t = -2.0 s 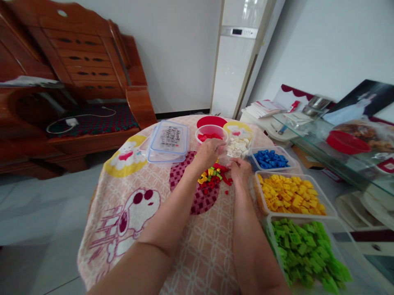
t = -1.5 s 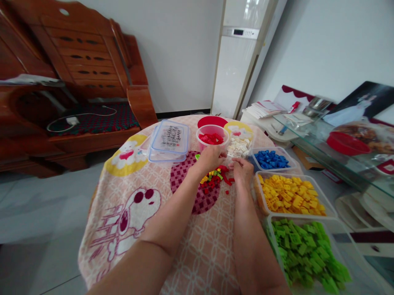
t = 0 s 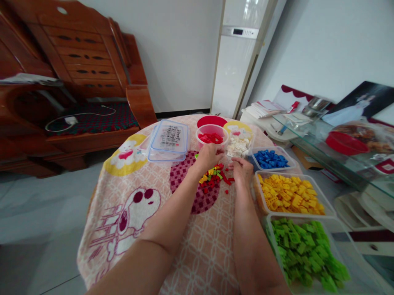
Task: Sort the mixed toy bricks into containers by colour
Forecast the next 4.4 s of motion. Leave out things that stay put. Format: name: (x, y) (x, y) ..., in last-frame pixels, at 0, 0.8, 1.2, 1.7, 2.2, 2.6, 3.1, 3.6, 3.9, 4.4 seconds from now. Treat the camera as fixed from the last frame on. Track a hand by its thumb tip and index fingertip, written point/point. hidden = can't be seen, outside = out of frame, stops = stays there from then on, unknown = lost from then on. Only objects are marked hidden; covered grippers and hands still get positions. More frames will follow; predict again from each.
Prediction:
small red toy brick: (220, 154) (217, 154) (208, 141) hidden hidden hidden hidden hidden hidden hidden
small red toy brick: hidden hidden hidden hidden hidden (218, 157) (204, 140) hidden hidden hidden
left hand: (221, 155)/(224, 154) (223, 160)/(226, 158) (214, 144)/(216, 137) (218, 149)/(221, 148) (214, 162)/(214, 159) (213, 156)/(219, 155) (206, 142)/(208, 132) (212, 157)/(215, 158) (210, 160)/(213, 160) (209, 161)/(210, 161)

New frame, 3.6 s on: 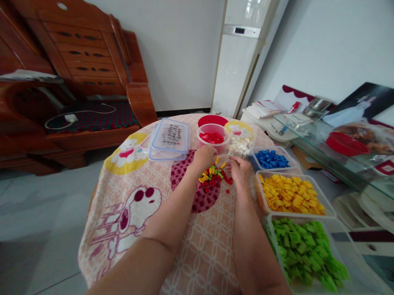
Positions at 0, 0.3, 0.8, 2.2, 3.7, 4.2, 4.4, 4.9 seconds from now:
left hand: (213, 156)/(216, 157) (211, 159)/(214, 159) (209, 160)/(211, 160) (229, 163)/(230, 164) (198, 156)/(201, 160) (200, 159)/(205, 161) (203, 160)/(207, 161) (207, 151)/(207, 153)
right hand: (231, 161)/(226, 157) (235, 161)/(231, 157) (235, 162)/(230, 158) (240, 163)/(236, 158) (234, 164)/(229, 163) stops

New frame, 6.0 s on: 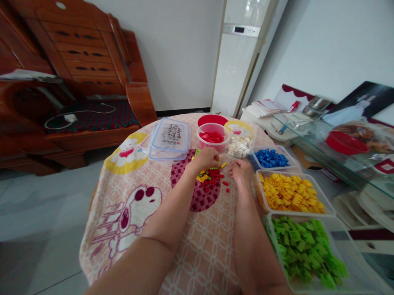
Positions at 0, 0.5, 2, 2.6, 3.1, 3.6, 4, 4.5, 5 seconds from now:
small red toy brick: (206, 150) (208, 152) (204, 139) hidden hidden hidden hidden hidden hidden
left hand: (215, 164)/(217, 163) (210, 159)/(214, 159) (212, 142)/(214, 139) (213, 163)/(218, 163) (217, 146)/(219, 145) (215, 144)/(217, 141) (215, 161)/(219, 162) (217, 167)/(219, 167) (218, 167)/(219, 167)

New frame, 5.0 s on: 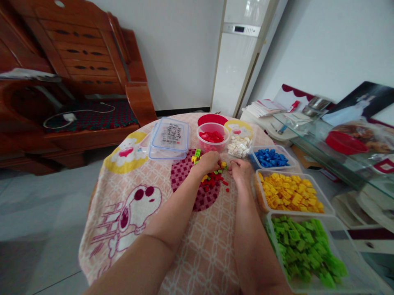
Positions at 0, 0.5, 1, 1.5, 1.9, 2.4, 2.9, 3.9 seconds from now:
small red toy brick: hidden (217, 151) (198, 138) (199, 139) (199, 140) (199, 141) (198, 138) hidden
small yellow toy brick: (223, 165) (223, 165) (227, 163) (230, 162) (233, 161) (234, 162) (235, 163) hidden
left hand: (218, 167)/(219, 167) (218, 157)/(220, 157) (205, 138)/(206, 137) (204, 139)/(206, 138) (205, 139)/(205, 138) (204, 140)/(205, 137) (203, 139)/(205, 141) (205, 162)/(206, 162)
right hand: (232, 162)/(228, 161) (232, 162)/(228, 162) (213, 172)/(211, 171) (224, 167)/(220, 166) (217, 170)/(214, 167) (227, 164)/(225, 162) (230, 162)/(228, 160) (230, 162)/(227, 160)

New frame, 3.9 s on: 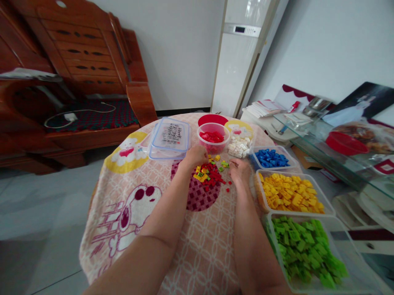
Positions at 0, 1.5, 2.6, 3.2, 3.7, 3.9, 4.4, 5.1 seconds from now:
left hand: (206, 162)/(207, 162) (208, 165)/(209, 165) (207, 140)/(208, 140) (213, 165)/(214, 163) (215, 152)/(218, 152) (210, 143)/(213, 142) (209, 143)/(213, 142) (210, 167)/(211, 168)

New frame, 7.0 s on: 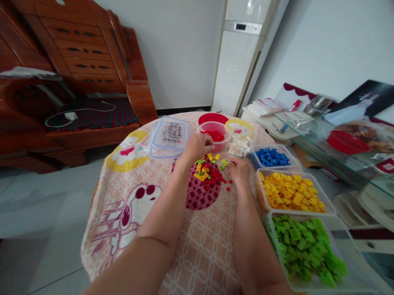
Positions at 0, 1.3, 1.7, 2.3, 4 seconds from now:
left hand: (210, 148)/(213, 149) (210, 140)/(209, 139) (216, 153)/(218, 154) (214, 175)/(218, 175) (210, 139)/(209, 144)

